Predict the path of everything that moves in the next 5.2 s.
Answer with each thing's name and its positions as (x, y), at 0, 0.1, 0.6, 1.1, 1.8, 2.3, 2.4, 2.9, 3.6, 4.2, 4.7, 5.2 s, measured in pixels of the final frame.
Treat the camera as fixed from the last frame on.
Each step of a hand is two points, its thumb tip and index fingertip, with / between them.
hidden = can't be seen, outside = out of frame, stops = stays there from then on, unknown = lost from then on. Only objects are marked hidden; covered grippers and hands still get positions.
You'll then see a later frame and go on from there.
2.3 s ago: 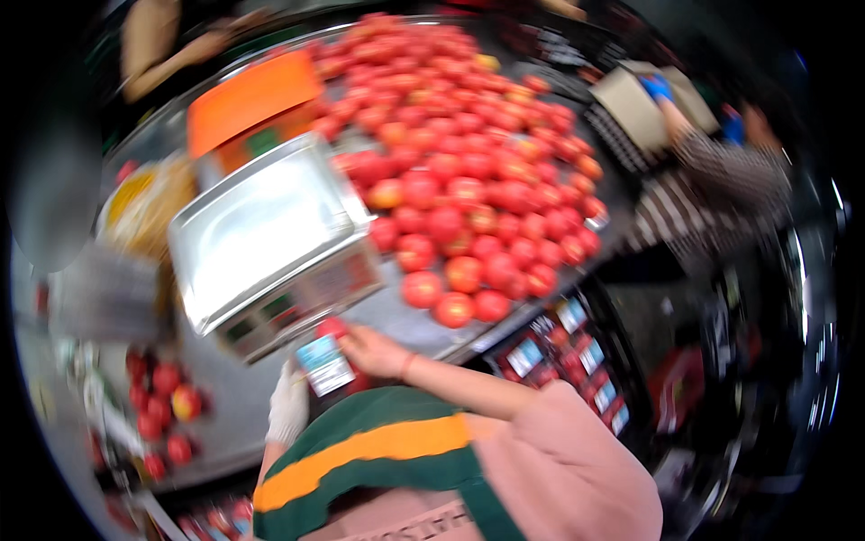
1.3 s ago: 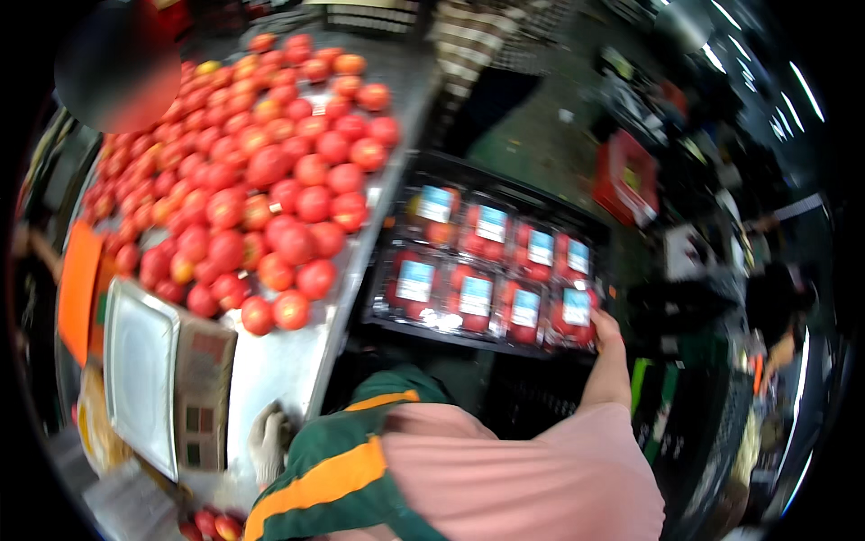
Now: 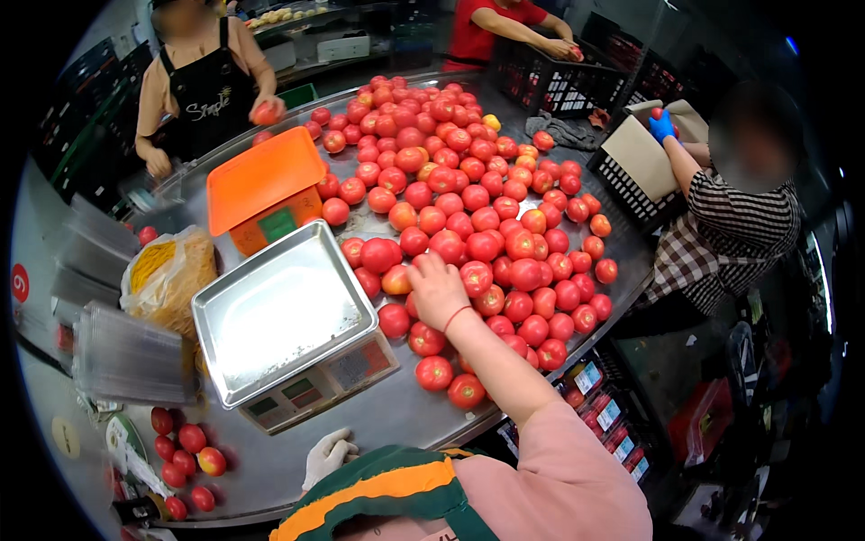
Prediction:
red tomato: hidden hidden hidden (522, 266) (461, 278) (449, 284) (452, 289) (457, 298) (457, 298) hidden hidden hidden
red tomato: hidden hidden hidden hidden hidden hidden hidden hidden (505, 235) (469, 277) (457, 289) (445, 302)
left hand: (345, 444)/(347, 432) (343, 444)/(346, 431) (339, 439)/(341, 427) (341, 437)/(344, 424) (339, 434)/(342, 422) (335, 432)/(338, 421) (335, 432)/(338, 422) (336, 435)/(338, 425) (335, 435)/(339, 424) (336, 431)/(337, 420) stops
right hand: (414, 290)/(410, 268) (409, 288)/(404, 268) (418, 233)/(423, 222) (507, 272)/(528, 250) (462, 303)/(478, 260) (448, 308)/(464, 270) (448, 317)/(464, 277) (547, 274)/(549, 255) (495, 253)/(503, 230) (454, 283)/(473, 252) (407, 295)/(404, 265) (478, 285)/(484, 269)

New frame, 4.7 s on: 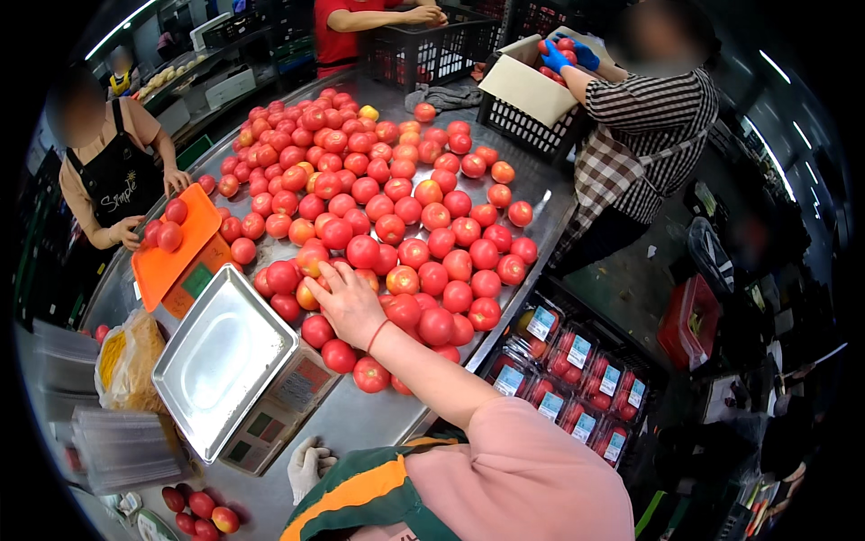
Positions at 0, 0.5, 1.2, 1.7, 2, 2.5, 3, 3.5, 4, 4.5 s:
red tomato: (368, 283) (360, 299) (360, 299) (360, 299) (360, 299) (360, 299) (360, 299) (360, 299) (360, 299) hidden
right hand: (325, 304)/(311, 278) (388, 272)/(390, 255) unknown

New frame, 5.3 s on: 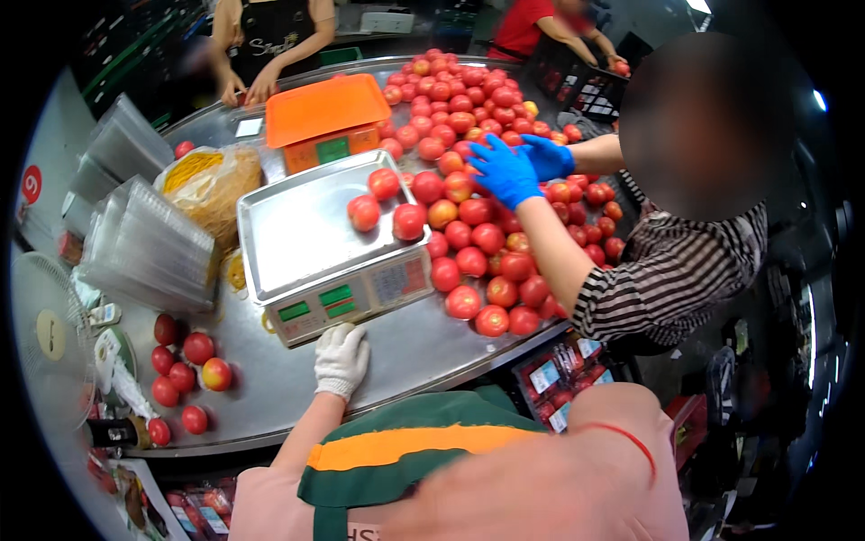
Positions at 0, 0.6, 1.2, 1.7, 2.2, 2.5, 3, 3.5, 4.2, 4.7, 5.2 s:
red tomato: (409, 222) (409, 222) (409, 222) (409, 222) (392, 177) (428, 180) (514, 244) hidden hidden hidden hidden
red tomato: hidden hidden hidden hidden hidden hidden hidden (473, 217) (427, 300) (366, 231) (366, 231)
left hand: (364, 344)/(362, 331) (365, 344)/(364, 336) (130, 216)/(119, 207) (126, 226)/(132, 227) (119, 239)/(125, 233) (118, 241)/(125, 236) (117, 239)/(123, 235) (112, 239)/(117, 235) (120, 233)/(125, 231) (121, 233)/(120, 231) (287, 337)/(291, 333)
right hand: outside (473, 536)/(413, 526) (464, 372)/(472, 379) (464, 365)/(466, 369) (365, 265)/(358, 241) (383, 272)/(379, 242) (507, 261)/(517, 245) (465, 230)/(473, 201) (428, 312)/(420, 282) (415, 313)/(408, 301) (442, 320)/(432, 299)

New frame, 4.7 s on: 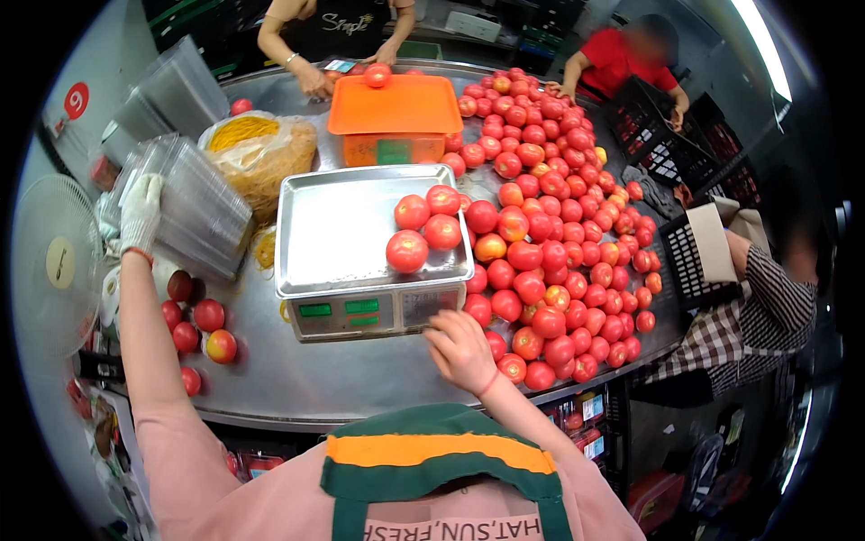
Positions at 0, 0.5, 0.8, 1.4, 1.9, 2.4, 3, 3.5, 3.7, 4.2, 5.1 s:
clear plastic clamshell box: hidden (276, 263) (414, 357) (422, 360) (422, 360) (425, 358) (425, 357) (424, 369) (424, 361) (413, 370) (400, 370)
red tomato: (412, 212) (412, 212) (412, 212) (412, 212) (412, 212) (412, 212) (412, 212) (412, 212) (419, 215) (408, 362) hidden
red tomato: (442, 202) (442, 202) (442, 202) (442, 202) (442, 202) (442, 202) (483, 218) (438, 384) (438, 384) hidden hidden
red tomato: (442, 231) (442, 231) (442, 231) (439, 227) (498, 260) (447, 357) (447, 357) (447, 357) (447, 357) hidden hidden
red tomato: (407, 252) (407, 252) (407, 252) (405, 238) (383, 277) hidden hidden hidden hidden hidden hidden
left hand: (154, 179)/(154, 176) (300, 341)/(305, 338) (396, 405)/(406, 391) (421, 252)/(393, 216) (358, 264)/(390, 251) (412, 374)/(439, 362) (407, 372)/(439, 358) (422, 372)/(437, 350) (421, 371)/(439, 347) (420, 353)/(426, 331) (357, 376)/(341, 346)
right hand: (436, 342)/(433, 330) (461, 356)/(457, 332) (455, 333)/(460, 308) (429, 241)/(450, 212) (500, 274)/(487, 252) (444, 298)/(440, 287) (497, 212)/(474, 213) (442, 360)/(442, 345) (419, 229)/(426, 193) (408, 380)/(399, 349) (447, 391)/(441, 377)

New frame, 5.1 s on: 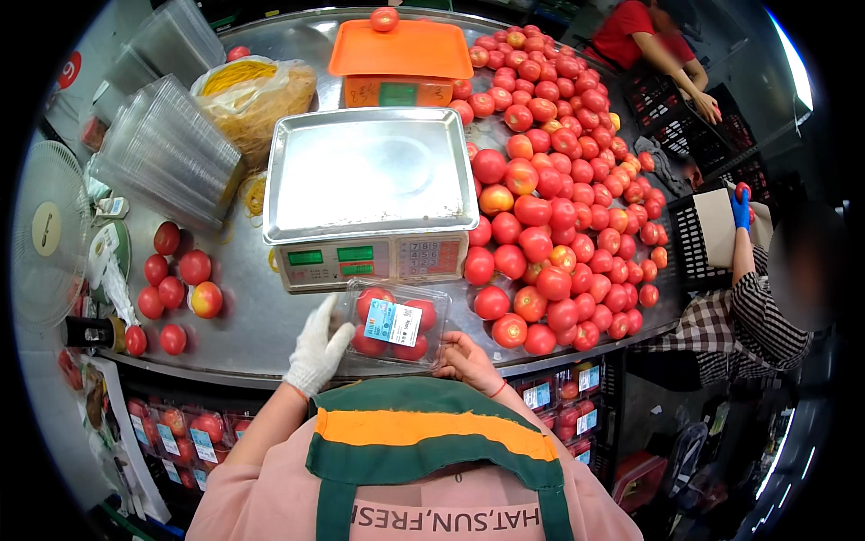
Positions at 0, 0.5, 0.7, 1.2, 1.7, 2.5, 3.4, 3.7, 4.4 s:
clear plastic clamshell box: (395, 325) (383, 326) (370, 330) (377, 329) (370, 337) (368, 320) (599, 379) (605, 389) hidden
left hand: (349, 330)/(332, 297) (339, 324)/(325, 298) (297, 281)/(294, 264) (261, 228)/(254, 230) (360, 309)/(362, 310) (341, 305)/(356, 296) (408, 350)/(418, 326) (200, 186)/(195, 158) (155, 126)/(159, 138)
right hand: (442, 349)/(437, 334) (412, 319)/(420, 286) (394, 347)/(414, 343) (406, 353)/(416, 354) (378, 312)/(377, 307) (378, 309)/(381, 294) (593, 383)/(600, 383) (476, 360)/(476, 358) (475, 356)/(478, 357)

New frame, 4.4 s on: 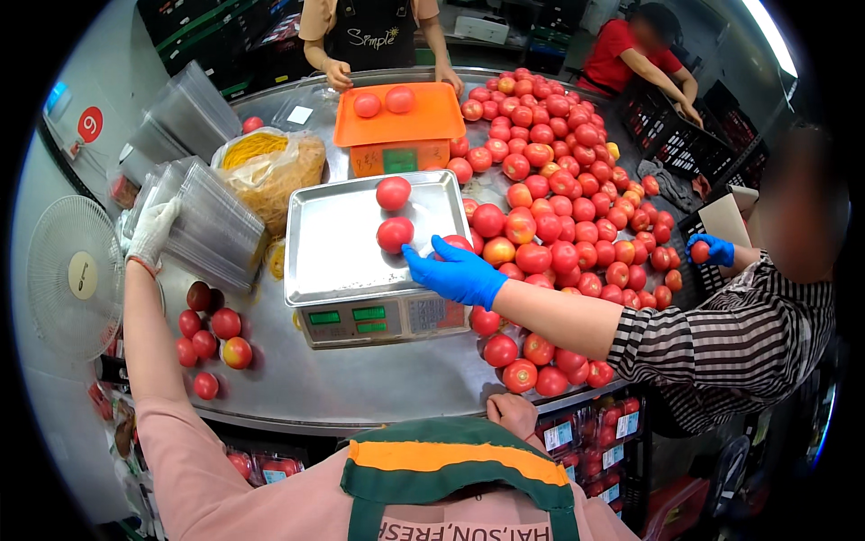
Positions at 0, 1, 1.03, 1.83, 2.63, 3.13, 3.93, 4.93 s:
clear plastic clamshell box: (169, 203) (109, 237) (114, 237) (401, 375) (410, 382) stops
red tomato: (393, 193) (393, 193) (393, 193) (393, 193) (393, 193) (393, 193) (393, 193) (368, 292)
left hand: (176, 200)/(181, 210) (133, 247)/(130, 238) (156, 263)/(153, 253) (362, 345)/(353, 327) (375, 360)/(376, 343) (378, 361)/(379, 344) (371, 361)/(374, 336) (328, 272)/(361, 262)
right hand: (490, 401)/(493, 402) (487, 399)/(489, 397) (486, 399)/(487, 397) (444, 385)/(448, 349) (447, 383)/(451, 371) (450, 382)/(455, 370) (453, 384)/(456, 372) (428, 265)/(450, 235)

